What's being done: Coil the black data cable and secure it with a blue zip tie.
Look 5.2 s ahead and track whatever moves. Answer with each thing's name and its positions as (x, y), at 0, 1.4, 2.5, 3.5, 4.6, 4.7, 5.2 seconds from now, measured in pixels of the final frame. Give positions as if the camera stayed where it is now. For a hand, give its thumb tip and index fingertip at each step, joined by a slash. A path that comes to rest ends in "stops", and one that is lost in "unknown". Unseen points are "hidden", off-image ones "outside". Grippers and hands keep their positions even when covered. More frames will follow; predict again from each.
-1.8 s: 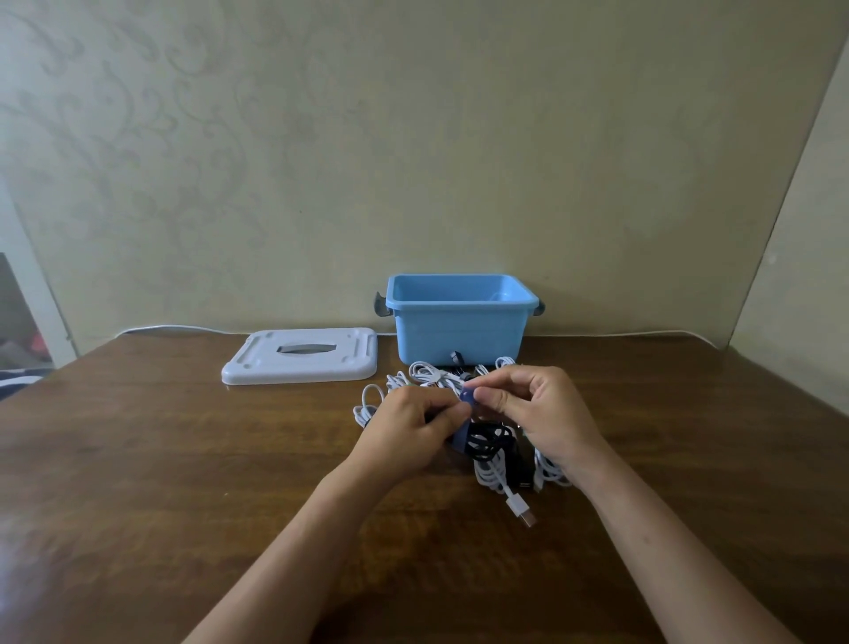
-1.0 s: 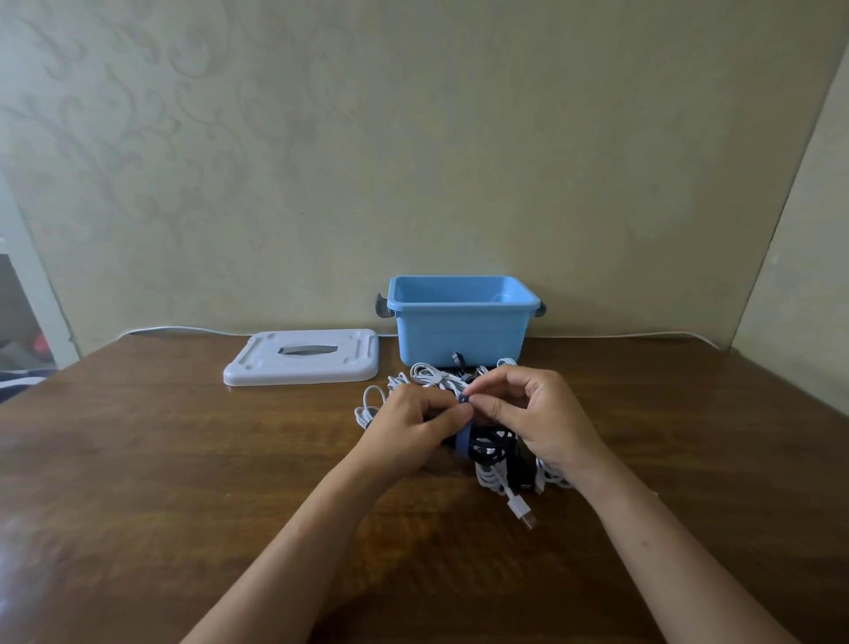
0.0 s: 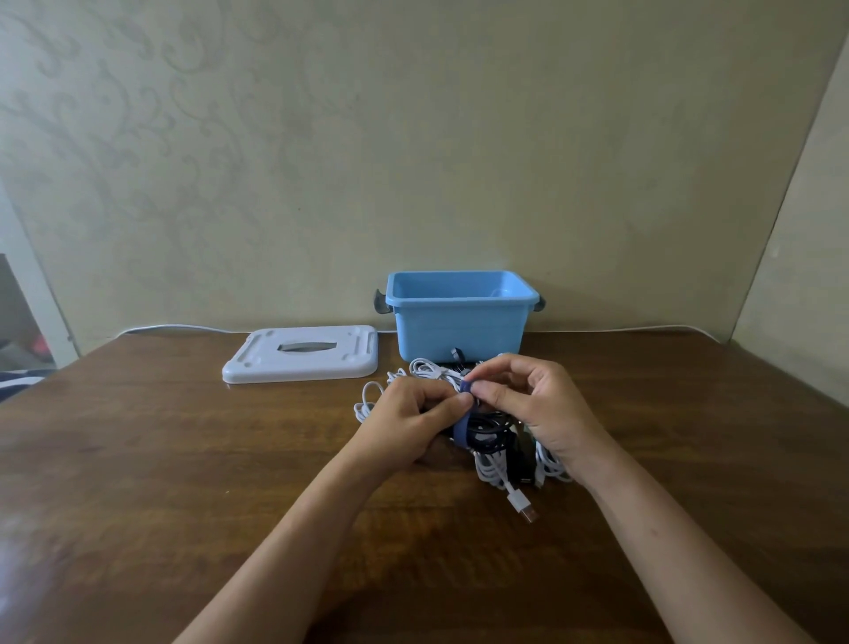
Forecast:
black cable with blue tie: (475, 429) (477, 430) (510, 440) (473, 407) (456, 399) stops
left hand: (468, 394)/(466, 426) (473, 402)/(465, 419) (502, 429)/(507, 437) (473, 391)/(462, 400) (456, 387)/(448, 403) (452, 386)/(446, 405) (446, 377)/(438, 395)
right hand: (475, 385)/(469, 380) (478, 386)/(474, 385) (500, 368)/(491, 382) (476, 365)/(473, 373) (458, 410)/(461, 390) (454, 410)/(458, 395) (451, 394)/(458, 398)

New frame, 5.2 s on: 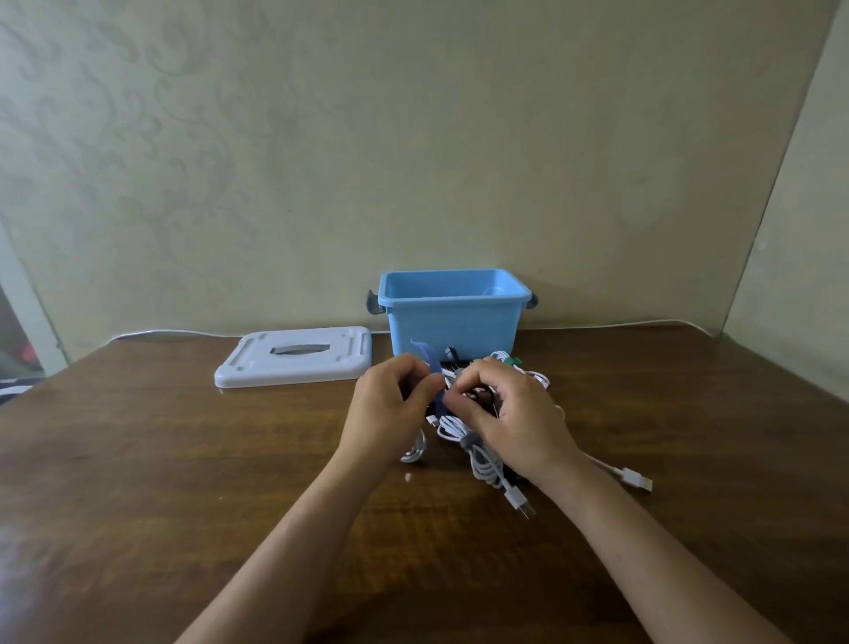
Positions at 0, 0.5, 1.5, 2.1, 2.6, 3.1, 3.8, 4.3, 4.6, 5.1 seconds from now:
left hand: (438, 377)/(431, 395) (454, 382)/(447, 385) (455, 393)/(450, 389) (450, 389)/(442, 385) (454, 395)/(447, 393) (449, 386)/(437, 386) (452, 393)/(442, 395) (457, 393)/(444, 395) (454, 409)/(442, 413) (446, 373)/(454, 392)
right hand: (444, 394)/(451, 397) (448, 407)/(450, 388) (459, 401)/(458, 393) (455, 386)/(450, 385) (456, 414)/(453, 397) (448, 408)/(449, 380) (448, 407)/(453, 386) (453, 401)/(461, 384) (452, 407)/(456, 389) (462, 389)/(460, 346)

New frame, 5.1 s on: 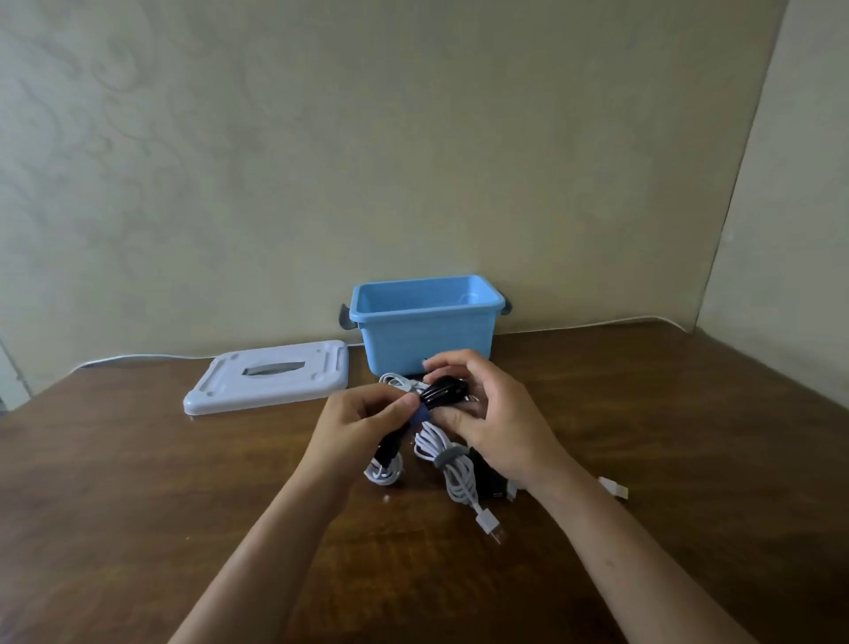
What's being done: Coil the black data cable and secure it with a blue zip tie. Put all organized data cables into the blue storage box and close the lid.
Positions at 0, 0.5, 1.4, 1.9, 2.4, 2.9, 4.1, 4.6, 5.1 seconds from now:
black cable with blue tie: (421, 410) (434, 401) (480, 292) (442, 278) hidden hidden hidden hidden hidden
white cable with dark blue tie: (383, 469) (383, 469) (351, 368) (414, 266) hidden hidden hidden hidden hidden
white cable with gray tie: (451, 459) (451, 459) (451, 459) (451, 459) (451, 459) (456, 473) (411, 324) hidden hidden
white cable with green tie and loose plug: (522, 456) (522, 456) (522, 456) (522, 456) (522, 456) (521, 450) (441, 299) (431, 302) (431, 302)
white cable with green tie: hidden (387, 401) (387, 401) (387, 401) (387, 401) (387, 401) (387, 401) (387, 401) (383, 422)
black cable with white tie: (488, 478) (488, 478) (488, 478) (488, 478) (488, 478) (488, 478) (488, 478) (488, 478) (483, 460)
left hand: (415, 393)/(424, 412) (423, 396)/(435, 404) (326, 377)/(353, 366) (393, 284)/(407, 282) (402, 371)/(416, 351) (443, 479)/(479, 439) (416, 315)/(411, 318) (392, 325)/(405, 326) (379, 419)/(398, 393)
right hand: (433, 408)/(428, 365) (428, 393)/(431, 391) (483, 281)/(497, 262) (445, 261)/(444, 245) (482, 342)/(479, 327) (512, 464)/(506, 406) (435, 300)/(430, 290) (444, 295)/(444, 295) (442, 443)/(468, 409)

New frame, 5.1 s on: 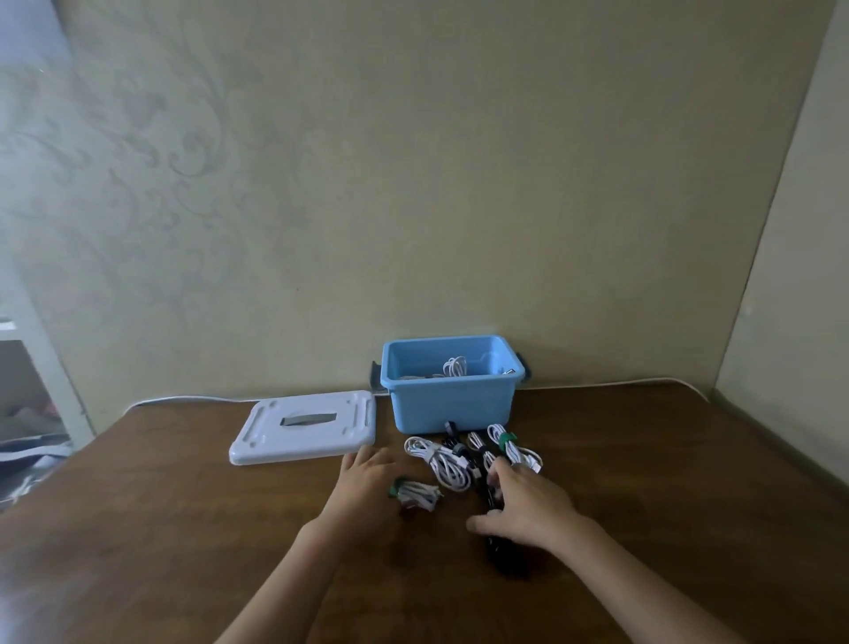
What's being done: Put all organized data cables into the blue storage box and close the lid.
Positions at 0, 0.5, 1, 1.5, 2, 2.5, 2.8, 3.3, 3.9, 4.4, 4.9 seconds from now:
white cable with green tie: (410, 493) (375, 449) (394, 425) (429, 333) (429, 371) (414, 369) (414, 369) (414, 369) hidden hidden hidden
black cable with white tie: (500, 531) (489, 539) (474, 499) (482, 327) (472, 357) stops
white cable with white tie: (440, 461) (440, 461) (440, 461) (440, 461) (440, 461) (440, 461) (443, 470) (416, 399) (438, 363) stops
white cable with green tie: (512, 446) (512, 446) (512, 446) (512, 446) (512, 446) (505, 442) (501, 448) (480, 388) (461, 353) (474, 351) (474, 351)
white cable with black tie: (483, 453) (483, 453) (483, 453) (483, 453) (483, 453) (483, 453) (483, 453) (483, 453) (483, 453) (483, 453) (491, 469)
left hand: (406, 487)/(423, 462) (380, 437)/(385, 455) (396, 430)/(400, 443) (425, 340)/(419, 319) (433, 369)/(425, 372) (434, 406)/(451, 399) (426, 469)/(444, 435) (420, 411)/(406, 409) (430, 358)/(431, 359) (443, 371)/(443, 366) (449, 469)/(472, 438)
right hand: (463, 519)/(487, 482) (476, 487)/(487, 481) (462, 502)/(455, 468) (475, 327)/(479, 297) (486, 361)/(476, 363) (502, 453)/(494, 428) (506, 440)/(494, 433) (490, 384)/(477, 378) (475, 361)/(461, 360) (474, 374)/(465, 359) (480, 474)/(476, 453)

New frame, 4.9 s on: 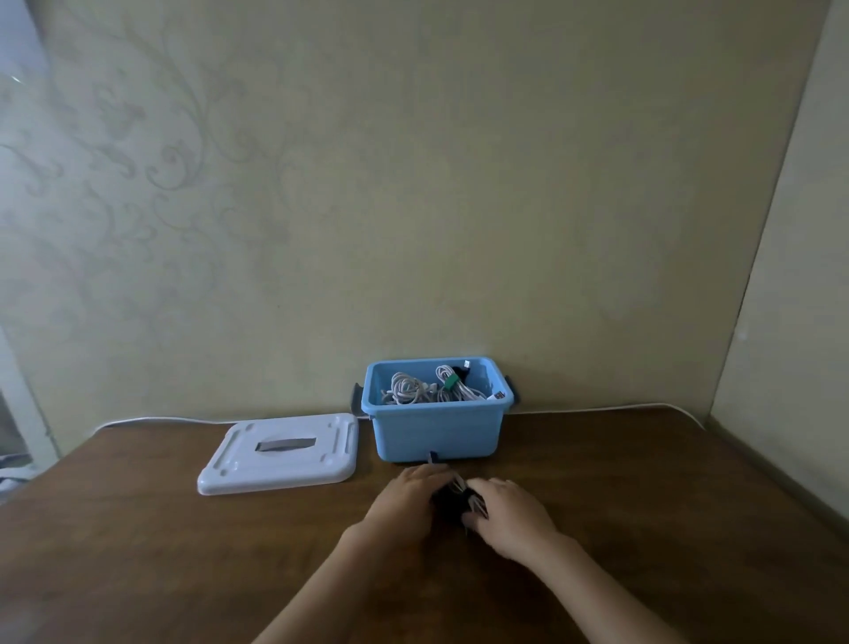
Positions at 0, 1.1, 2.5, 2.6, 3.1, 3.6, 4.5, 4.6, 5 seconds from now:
black cable with gray tie: (447, 493) (424, 372) (424, 388) (424, 388) hidden hidden hidden hidden hidden
white cable with black tie: (475, 505) (447, 364) (446, 380) (446, 380) hidden hidden hidden hidden hidden
white lid with gray handle: (283, 451) (283, 451) (270, 453) (262, 445) (384, 426) (436, 447) stops
blue plastic storage box: (436, 409) (436, 409) (439, 426) (441, 436) (442, 496) (444, 513) stops
left hand: (432, 502)/(457, 468) (403, 378)/(411, 385) (269, 453)/(280, 447) (256, 444)/(267, 439) (380, 411)/(392, 401) (441, 428)/(449, 421) (490, 460)/(491, 426) stops
right hand: (464, 509)/(461, 485) (435, 381)/(440, 355) (430, 447)/(418, 415) (430, 455)/(417, 421) (427, 513)/(424, 468) (540, 450)/(553, 427) (523, 455)/(544, 425) (523, 453)/(537, 421) (526, 452)/(531, 418)

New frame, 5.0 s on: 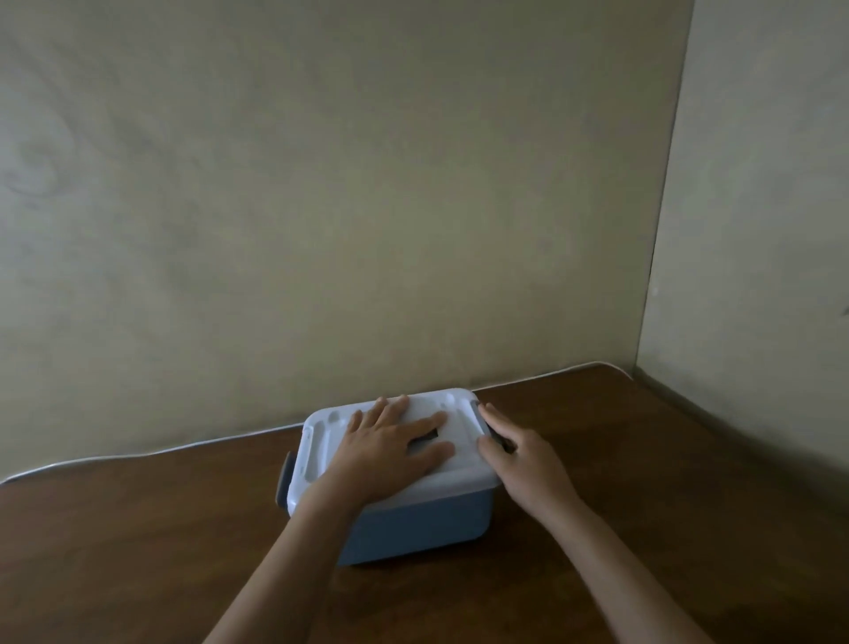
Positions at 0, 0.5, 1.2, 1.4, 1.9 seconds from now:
left hand: (446, 445)/(444, 412) (423, 423)/(421, 421) (317, 459)/(316, 467) (319, 461)/(318, 458) (316, 453)/(311, 437)
right hand: (477, 430)/(478, 396) (454, 423)/(454, 387) (348, 459)/(346, 421) stops

